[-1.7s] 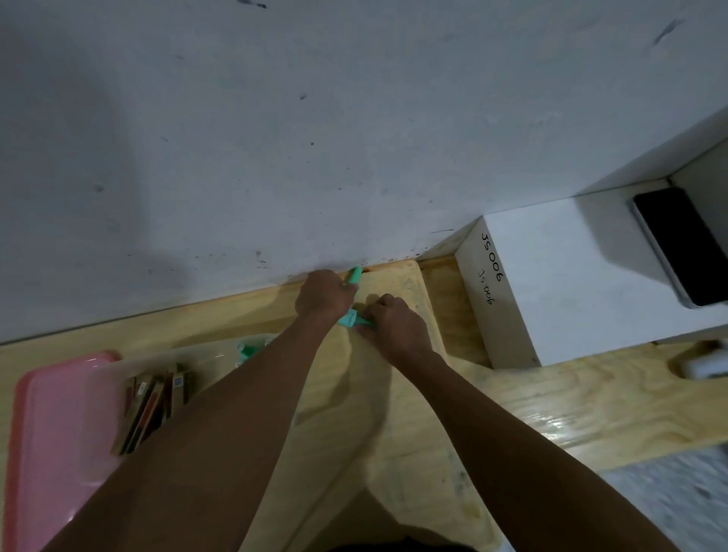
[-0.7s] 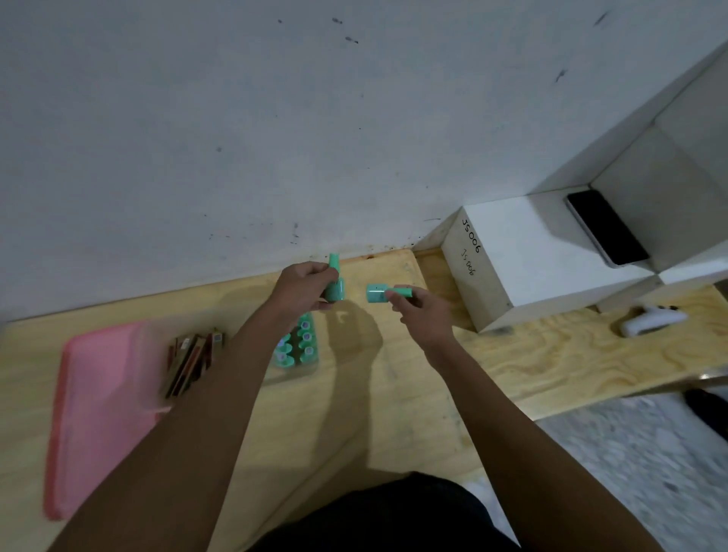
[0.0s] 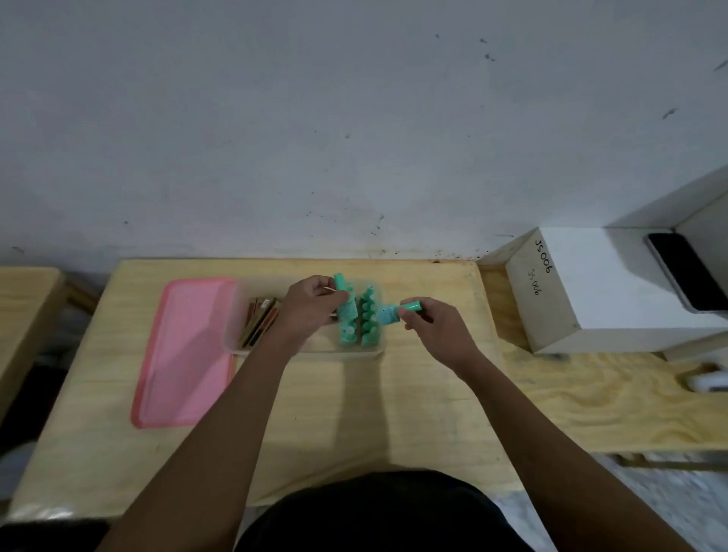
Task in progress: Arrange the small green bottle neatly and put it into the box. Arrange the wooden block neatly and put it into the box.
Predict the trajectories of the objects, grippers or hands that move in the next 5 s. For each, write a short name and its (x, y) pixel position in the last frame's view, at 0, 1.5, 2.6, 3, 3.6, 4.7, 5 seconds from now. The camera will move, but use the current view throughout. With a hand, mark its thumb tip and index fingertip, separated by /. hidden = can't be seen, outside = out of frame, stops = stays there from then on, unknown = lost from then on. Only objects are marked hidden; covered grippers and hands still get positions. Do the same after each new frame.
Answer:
small green bottle: (346, 299) (349, 338) (351, 342) stops
small green bottle: (397, 312) (370, 340) (370, 342) (370, 345) stops
left hand: (348, 294)/(343, 290) (356, 347)/(350, 336) (359, 348)/(350, 343) (321, 333)/(319, 331) (228, 316)/(234, 316) (232, 317)/(233, 310) (232, 317)/(233, 310)
right hand: (402, 306)/(399, 305) (369, 337)/(369, 333) (370, 339)/(369, 338) (362, 327)/(358, 326) (277, 327)/(275, 322) (264, 319)/(265, 312) (265, 317)/(271, 317)

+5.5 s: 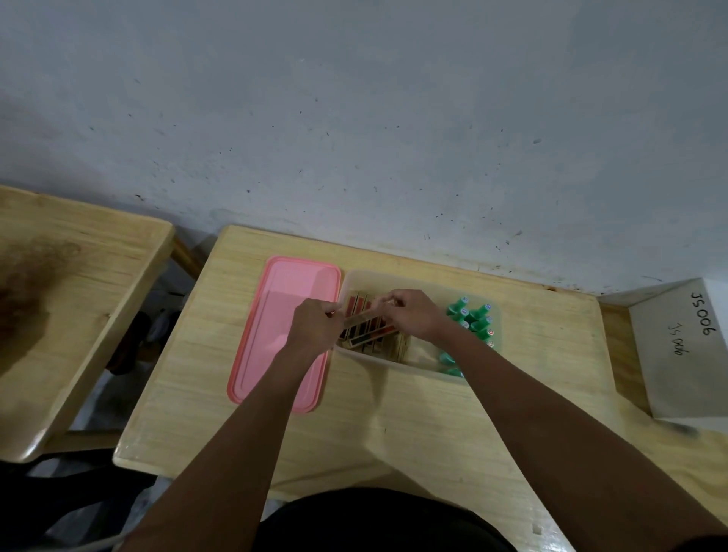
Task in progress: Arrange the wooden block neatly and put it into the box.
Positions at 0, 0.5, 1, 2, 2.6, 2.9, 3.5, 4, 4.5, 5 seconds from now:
wooden block with red and black label: (363, 316) (365, 317) (355, 313) (355, 299) (349, 314) stops
wooden block with red and black label: hidden hidden hidden hidden hidden hidden (376, 338) (359, 320) stops
right hand: (372, 302)/(373, 308) (373, 293)/(380, 316) (357, 294)/(365, 310) (349, 306)/(366, 290) (357, 312)/(350, 313) (357, 314)/(351, 313) (388, 338)/(378, 322) (370, 312)/(356, 297) (359, 316)/(361, 311) (370, 310)/(367, 306)

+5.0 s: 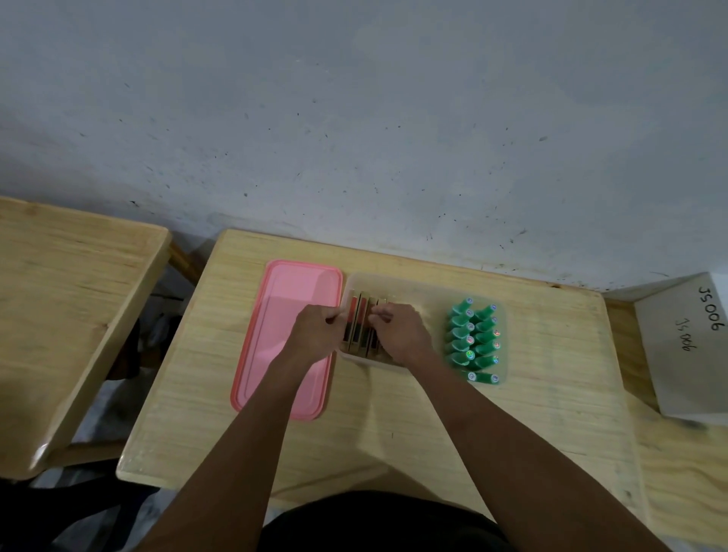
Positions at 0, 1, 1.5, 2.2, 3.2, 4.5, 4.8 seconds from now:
wooden block with red and black label: hidden (397, 319) (378, 324) (369, 321) stops
wooden block with red and black label: hidden hidden hidden hidden (392, 332) (377, 326) (377, 326)
right hand: (373, 313)/(370, 309) (393, 324)/(403, 299) (379, 335)/(386, 341) (368, 323)/(377, 341) (390, 321)/(399, 324) (383, 328)/(404, 336) (390, 324)/(400, 330)

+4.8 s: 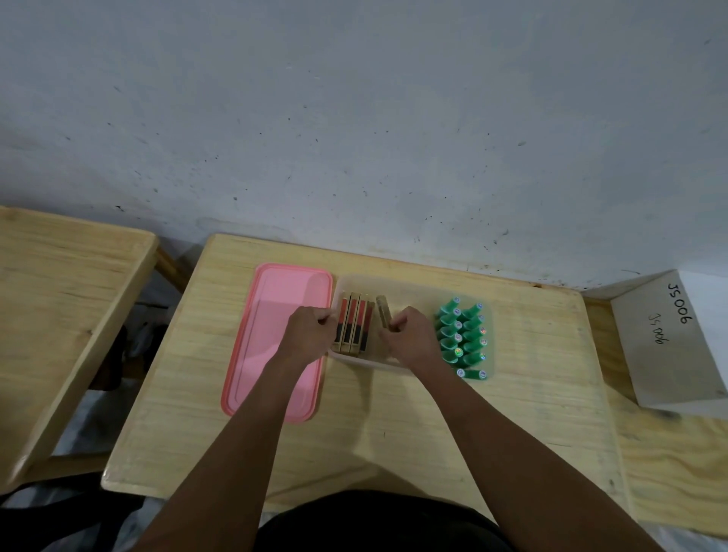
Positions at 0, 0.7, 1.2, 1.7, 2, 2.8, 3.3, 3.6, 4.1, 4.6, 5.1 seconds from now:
wooden block with red and black label: (384, 314) (396, 312) (378, 314) (369, 322) stops
right hand: (380, 324)/(390, 330) (377, 328)/(391, 324) (370, 320)/(372, 335) (367, 316)/(367, 324) (367, 310)/(369, 316) (373, 305)/(371, 290) (384, 302)/(379, 291) (407, 317)/(408, 308) (386, 324)/(394, 312) (399, 308)/(382, 313) (388, 315)/(381, 323)

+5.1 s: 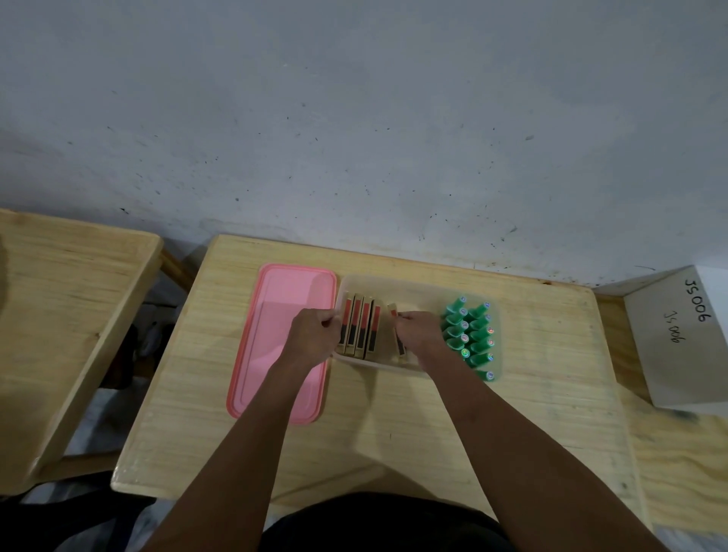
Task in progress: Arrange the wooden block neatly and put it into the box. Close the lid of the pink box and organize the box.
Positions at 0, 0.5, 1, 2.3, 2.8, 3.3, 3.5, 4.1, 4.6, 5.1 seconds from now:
pink box lid: (282, 340) (282, 340) (282, 340) (282, 340) (282, 340) (289, 343) (290, 345) (279, 309) (377, 304) (431, 330)
wooden block with red and black label: (398, 331) (382, 332) (381, 330) (381, 329) (381, 327) (383, 324) (383, 324) hidden hidden hidden
left hand: (336, 315)/(336, 305) (337, 316)/(337, 305) (336, 316)/(340, 310) (337, 316)/(337, 307) (336, 316)/(337, 307) (257, 342)/(239, 338) (246, 353)/(240, 351) (228, 311)/(233, 309) (334, 324)/(339, 315) (345, 318)/(355, 324)
right hand: (393, 315)/(387, 323) (388, 321)/(387, 321) (372, 322)/(377, 303) (377, 336)/(379, 328) (383, 324)/(378, 319) (359, 356)/(361, 356) (360, 364)/(358, 362) (368, 325)/(366, 336) (454, 270)/(449, 270) (508, 323)/(499, 305)

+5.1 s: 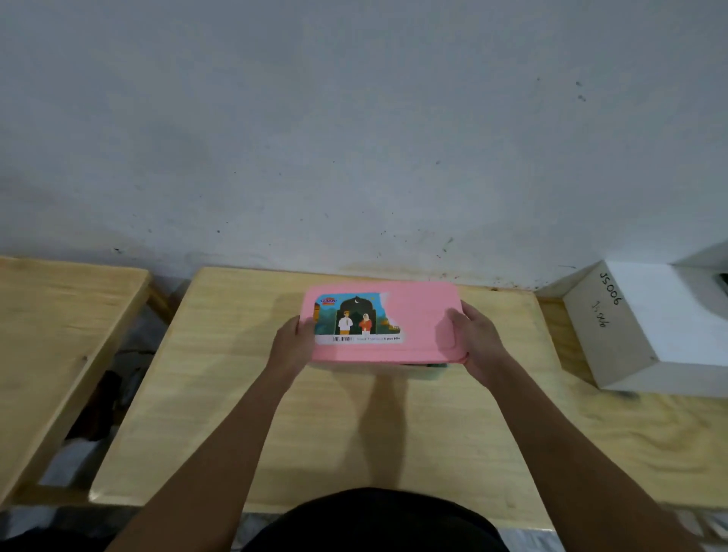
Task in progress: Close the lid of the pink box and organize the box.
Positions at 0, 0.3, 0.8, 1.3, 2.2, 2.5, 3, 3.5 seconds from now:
pink box lid: (384, 323) (379, 326) (378, 328) (375, 327) (378, 328) (378, 314) (377, 288) (378, 288)
clear plastic box: (384, 364) (384, 364) (384, 364) (384, 364) (376, 371) (376, 355) (375, 328) (376, 327)
left hand: (310, 319)/(320, 325) (310, 320)/(319, 317) (315, 317)/(306, 299) (332, 311)/(316, 288) (319, 310)/(297, 294) (320, 296)/(308, 285) (323, 272)/(313, 263) (326, 269)/(311, 267)
right hand: (450, 313)/(443, 300) (449, 319)/(442, 327) (440, 319)/(446, 307) (425, 313)/(434, 299) (434, 318)/(436, 308) (433, 307)/(428, 301) (430, 282)/(424, 275) (436, 265)/(441, 266)

